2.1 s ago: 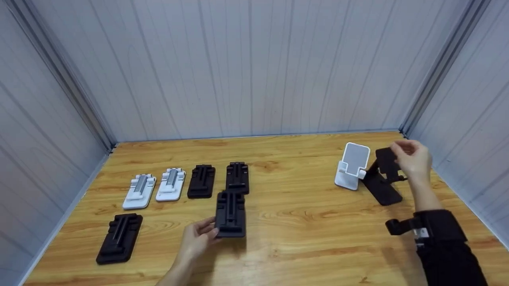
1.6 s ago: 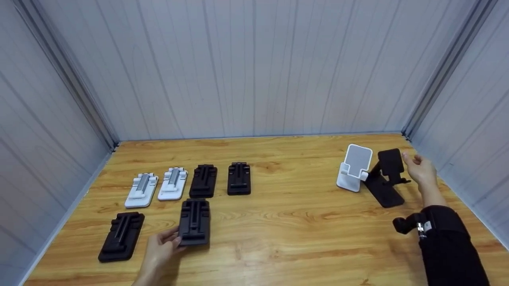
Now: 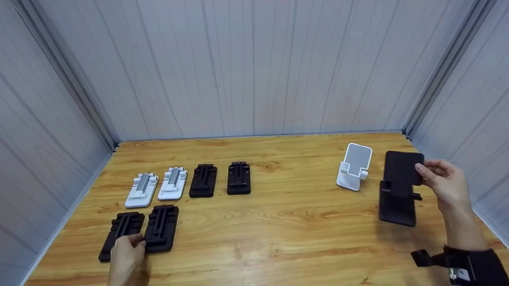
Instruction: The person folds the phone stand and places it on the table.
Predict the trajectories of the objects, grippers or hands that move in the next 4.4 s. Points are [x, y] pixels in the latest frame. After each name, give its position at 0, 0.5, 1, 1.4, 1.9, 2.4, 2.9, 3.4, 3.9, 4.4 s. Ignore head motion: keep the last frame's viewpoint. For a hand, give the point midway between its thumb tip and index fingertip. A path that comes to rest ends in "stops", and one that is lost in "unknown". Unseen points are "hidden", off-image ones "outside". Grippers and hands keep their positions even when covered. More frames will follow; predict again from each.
black folding phone stand: [400, 188] [344, 198] [307, 199] [298, 193] [294, 191] [295, 191] [296, 195] [296, 195] [297, 200] [291, 200]
left hand: [139, 240] [185, 214] [253, 206] [285, 210] [281, 210] [282, 210] [283, 212] [284, 213] [286, 217] [281, 214]
right hand: [413, 163] [357, 171] [322, 173] [314, 166] [305, 178] [305, 178] [305, 175] [308, 170] [314, 166] [312, 175]

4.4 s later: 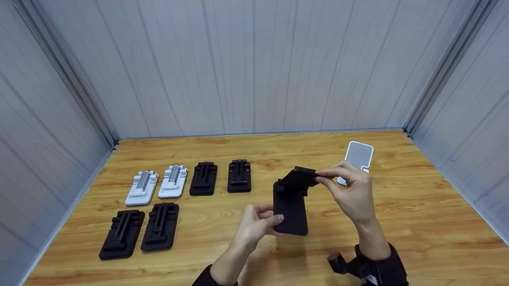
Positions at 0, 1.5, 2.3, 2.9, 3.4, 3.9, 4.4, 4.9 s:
black folding phone stand: [292, 199] [283, 193] [287, 194] [293, 194] [288, 200] [257, 207] [213, 213] [199, 219]
left hand: [281, 212] [270, 197] [275, 200] [277, 202] [271, 210] [239, 217] [196, 226] [183, 230]
right hand: [313, 174] [297, 197] [295, 184] [299, 186] [293, 192] [327, 164] [378, 148] [373, 153]

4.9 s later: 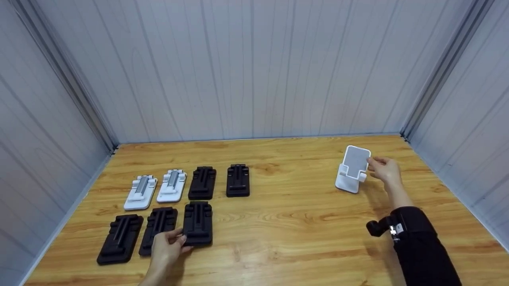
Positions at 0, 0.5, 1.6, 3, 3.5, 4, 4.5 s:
white folding phone stand: [353, 169] hidden [344, 173] [303, 191] [298, 190] stops
left hand: [181, 234] [179, 236] [182, 226] [289, 209] stops

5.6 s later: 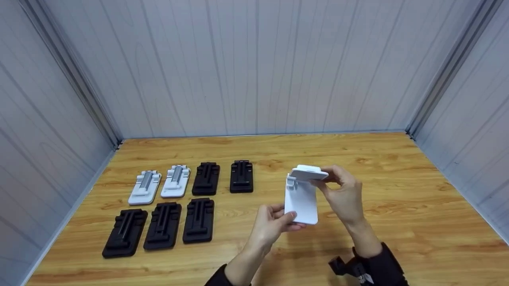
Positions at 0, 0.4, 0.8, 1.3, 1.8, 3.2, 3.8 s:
white folding phone stand: [303, 193] [303, 195] [301, 196] [294, 194] stops
left hand: [294, 208] [293, 209] [291, 209] [285, 204] [281, 200] stops
right hand: [312, 175] [318, 173] [315, 177] [306, 190] [299, 201] [299, 181] [298, 182]

